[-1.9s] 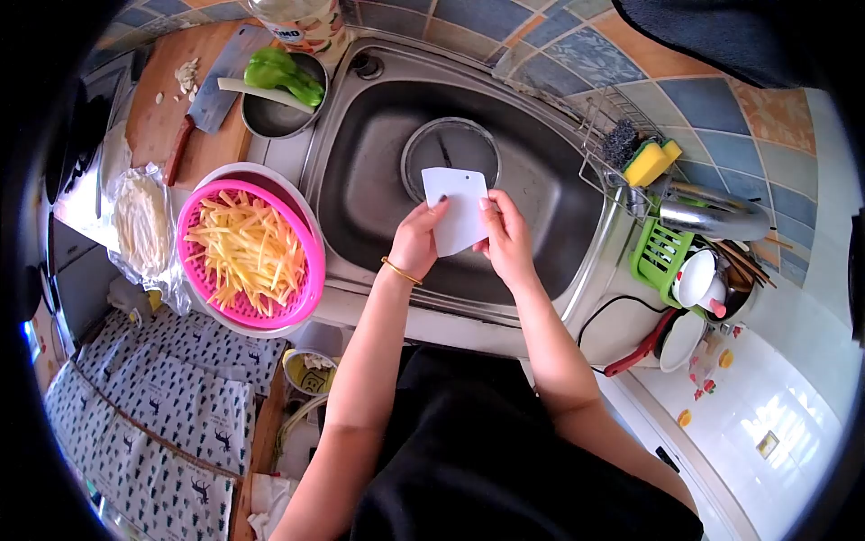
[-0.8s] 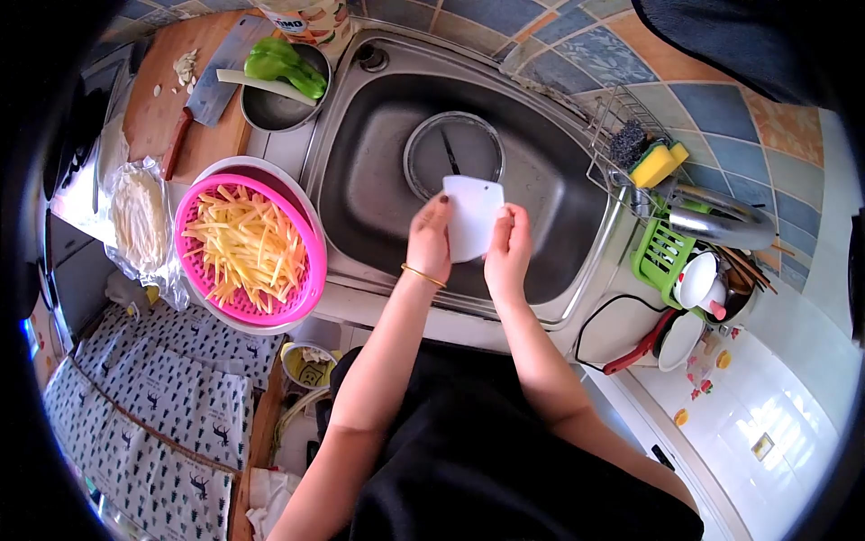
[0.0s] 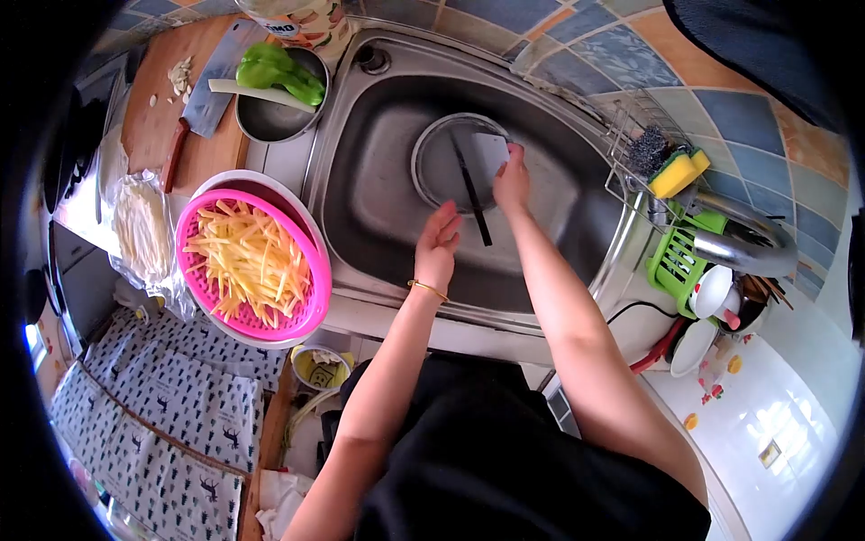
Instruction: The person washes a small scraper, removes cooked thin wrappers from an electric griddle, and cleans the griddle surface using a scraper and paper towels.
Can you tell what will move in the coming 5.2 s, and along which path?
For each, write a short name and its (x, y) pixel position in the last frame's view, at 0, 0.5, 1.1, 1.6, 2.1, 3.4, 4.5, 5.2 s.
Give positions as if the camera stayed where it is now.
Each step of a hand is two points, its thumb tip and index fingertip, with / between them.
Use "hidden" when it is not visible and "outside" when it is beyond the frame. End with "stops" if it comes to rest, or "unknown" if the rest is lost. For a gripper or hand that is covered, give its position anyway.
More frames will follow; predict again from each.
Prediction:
white plastic scraper: (491, 153) (482, 147) (528, 222) (562, 235) (563, 201) (566, 177) (558, 203) (490, 203)
chrome faucet handle: (658, 214) (658, 214) (658, 214) (658, 214) (657, 207) (676, 228) (658, 209) (653, 197)
left hand: (455, 248)/(450, 203) (449, 237)/(451, 207) (512, 220)/(518, 202) (546, 227)/(552, 204) (540, 190)/(554, 173) (549, 190)/(531, 176) (540, 215)/(546, 180) (484, 209)/(481, 172)
right hand: (504, 165)/(508, 148) (473, 169)/(482, 153) (553, 231)/(550, 213) (669, 223)/(641, 239) (671, 211)/(650, 218) (583, 199)/(576, 187) (669, 214)/(648, 223) (643, 207)/(654, 208)

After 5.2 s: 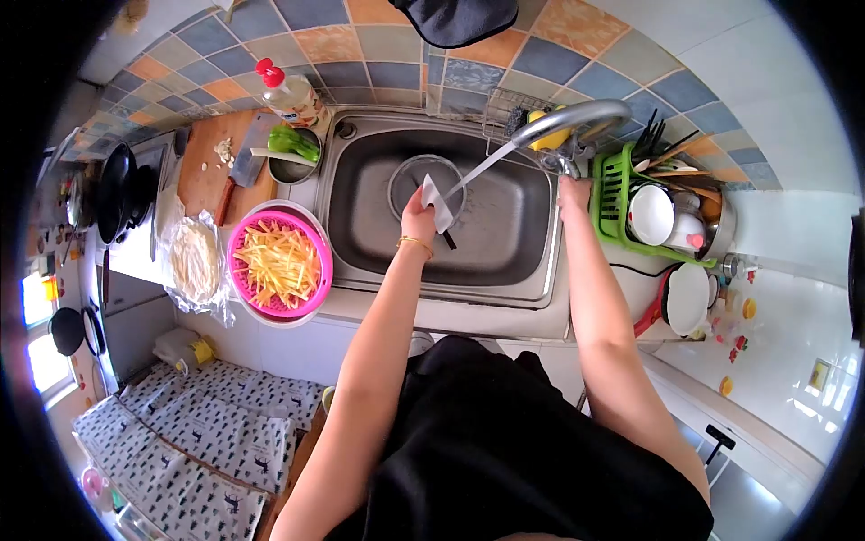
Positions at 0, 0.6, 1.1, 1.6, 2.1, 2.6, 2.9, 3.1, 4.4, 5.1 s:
white plastic scraper: (435, 203) (418, 204) (475, 135) (493, 252) (600, 194) (503, 242) (624, 263) (508, 270) (548, 139) (556, 156)
left hand: (431, 207)/(425, 184) (419, 206)/(422, 197) (392, 185)/(400, 134) (416, 271)/(413, 244) (476, 311)/(513, 221) (465, 296)/(467, 263) (501, 468)/(550, 434) (462, 330)/(464, 300) (455, 333)/(459, 316) (461, 319)/(467, 302)
right hand: (563, 176)/(578, 176) (424, 243)/(439, 207) (495, 167)/(508, 157) (498, 254)/(500, 248) (620, 233)/(588, 217) (519, 249)/(524, 242) (631, 275)/(604, 265) (520, 264)/(521, 259) (573, 137)/(571, 132) (590, 166)/(589, 154)

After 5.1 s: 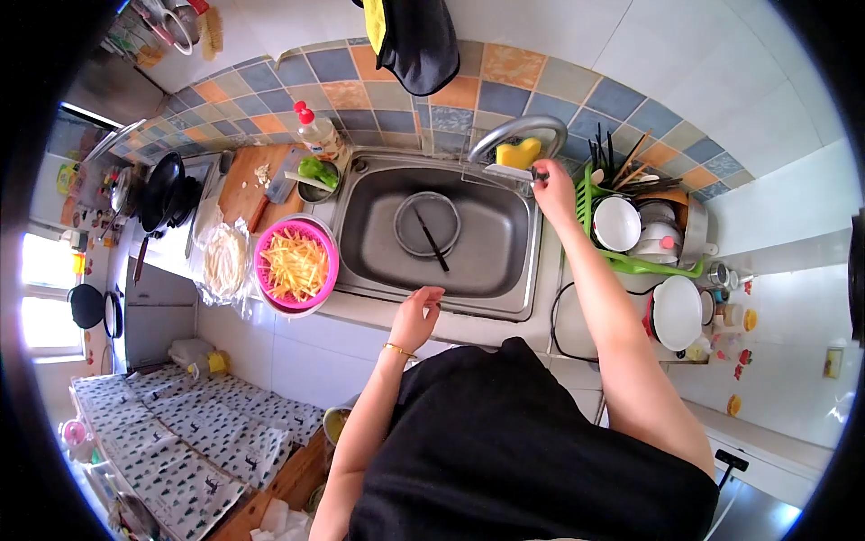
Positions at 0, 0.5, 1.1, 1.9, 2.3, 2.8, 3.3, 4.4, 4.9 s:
yellow and dark gray hand towel: (414, 45) (405, 10) (419, 17) (434, 30) (420, 32) (389, 27) stops
left hand: (434, 305)/(439, 291) (408, 201)/(415, 174) (400, 83)/(364, 20) (379, 157)/(410, 115) (394, 162)/(399, 124) (259, 324)/(257, 303) (175, 369)/(171, 356) (168, 274)/(170, 265) (172, 255)/(176, 248)
right hand: (541, 177)/(538, 166) (376, 68)/(405, 55) (482, 43)/(410, 18) (413, 127)/(410, 95) (416, 139)/(419, 126) (333, 215)/(337, 201) (179, 309)/(177, 303) (215, 224)/(218, 216) (222, 213)/(230, 205)

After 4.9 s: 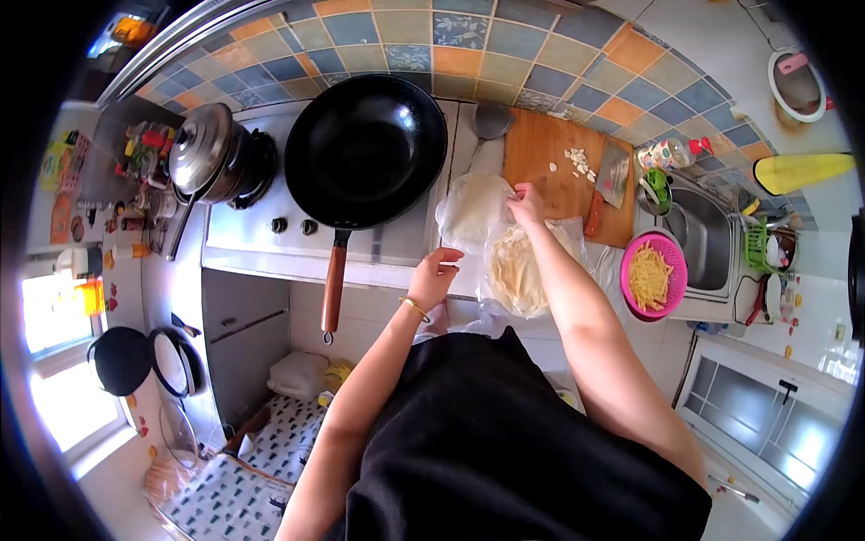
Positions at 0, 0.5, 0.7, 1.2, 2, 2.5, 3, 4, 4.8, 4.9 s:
thin translucent wrapper: (474, 208) (470, 208) (473, 192) (556, 260) (546, 301) (541, 270) (532, 269) (537, 269) (534, 196) (533, 195)
plastic-lined plate of stacked wrappers: (523, 268) (523, 268) (523, 268) (523, 268) (523, 268) (523, 268) (533, 267) (536, 267) (536, 193) (534, 193)
left hand: (449, 270)/(458, 258) (455, 261)/(465, 250) (457, 252)/(457, 228) (522, 258)/(530, 229) (515, 283)/(518, 273) (513, 243)/(515, 238) (491, 262)/(476, 244) (509, 267)/(507, 268) (488, 209)/(472, 192) (496, 214)/(488, 189)
right hand: (505, 198)/(516, 189) (490, 195)/(498, 192) (493, 195)/(500, 191) (581, 261)/(585, 248) (582, 289)/(582, 282) (572, 259)/(574, 255) (563, 282)/(566, 268) (580, 252)/(577, 254) (586, 177)/(591, 171) (570, 184)/(570, 176)

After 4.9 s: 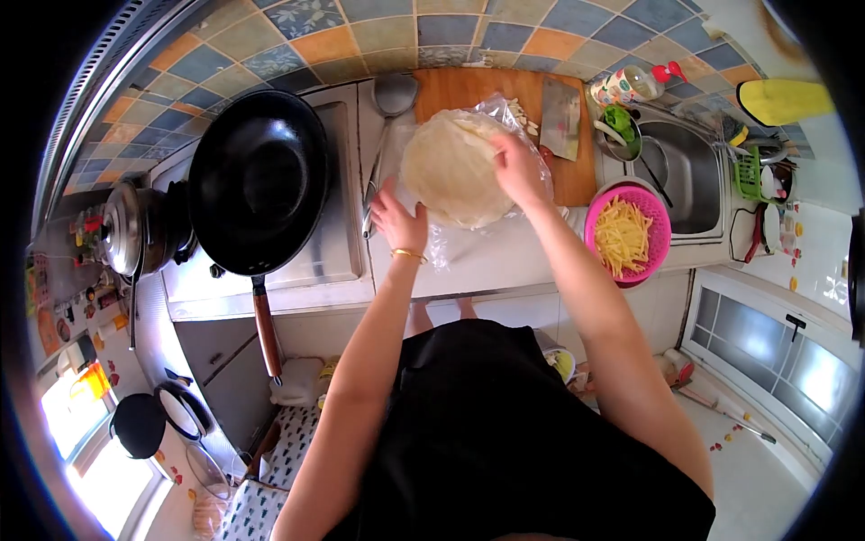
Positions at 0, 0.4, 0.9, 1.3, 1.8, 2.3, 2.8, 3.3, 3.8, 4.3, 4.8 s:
small black spatula with wooden handle: (177, 376) (177, 376) (177, 376) (177, 376) (177, 376) (177, 376) (177, 376) (177, 376) (177, 376) (172, 379) (161, 424)
left hand: (416, 206)/(399, 180) (441, 234)/(454, 200) (439, 250)/(449, 215) (394, 330)/(386, 295) (308, 447)/(278, 436) (250, 501)/(230, 497) (237, 498)/(224, 494) (190, 473)/(180, 469) (191, 461)/(184, 456) (194, 464)/(188, 459) (218, 462)/(214, 463)
right hand: (497, 152)/(495, 141) (503, 120)/(493, 109) (487, 148)/(479, 132) (419, 245)/(401, 226) (303, 410)/(284, 398) (217, 462)/(212, 460) (186, 452)/(185, 454) (150, 432)/(151, 436) (183, 390)/(174, 381) (180, 386)/(170, 376) (165, 427)/(160, 424)

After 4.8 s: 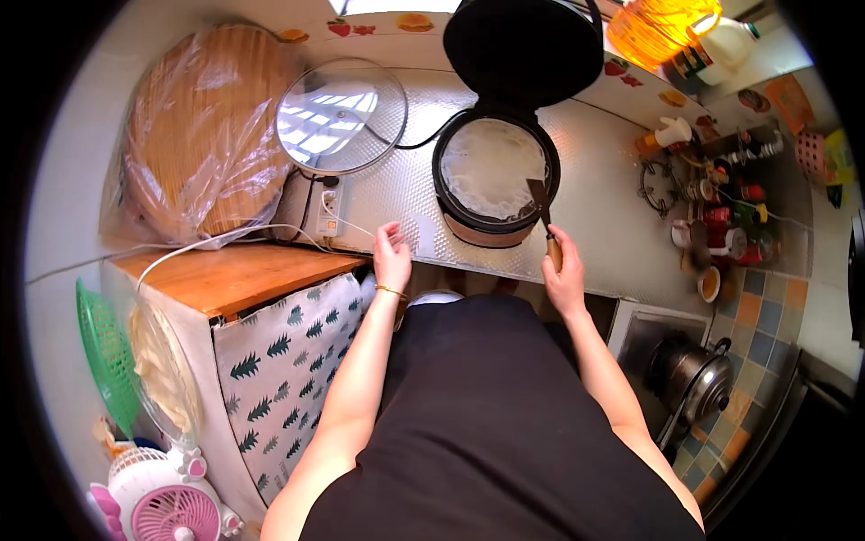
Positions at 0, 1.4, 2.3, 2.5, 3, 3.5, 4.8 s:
small black spatula with wooden handle: (546, 220) (501, 219) (561, 215) (557, 216) stops
white power strip: (328, 210) (328, 209) (383, 216) (380, 221) (378, 222) (373, 222) (381, 219)
black power plug with cord: (330, 181) (330, 182) (393, 204) (393, 203) (386, 206) (387, 204) (353, 230)
left hand: (401, 245)/(395, 225) (343, 194)/(322, 188) (386, 229)/(381, 203) (404, 239)/(394, 209) (409, 254)/(397, 225) (402, 245)/(394, 222) (434, 251)/(417, 230)
right hand: (550, 256)/(553, 228) (510, 256)/(516, 230) (553, 237)/(568, 223) (549, 238)/(566, 224) (412, 220)/(415, 204) (388, 215)/(391, 192) (357, 244)/(356, 229)

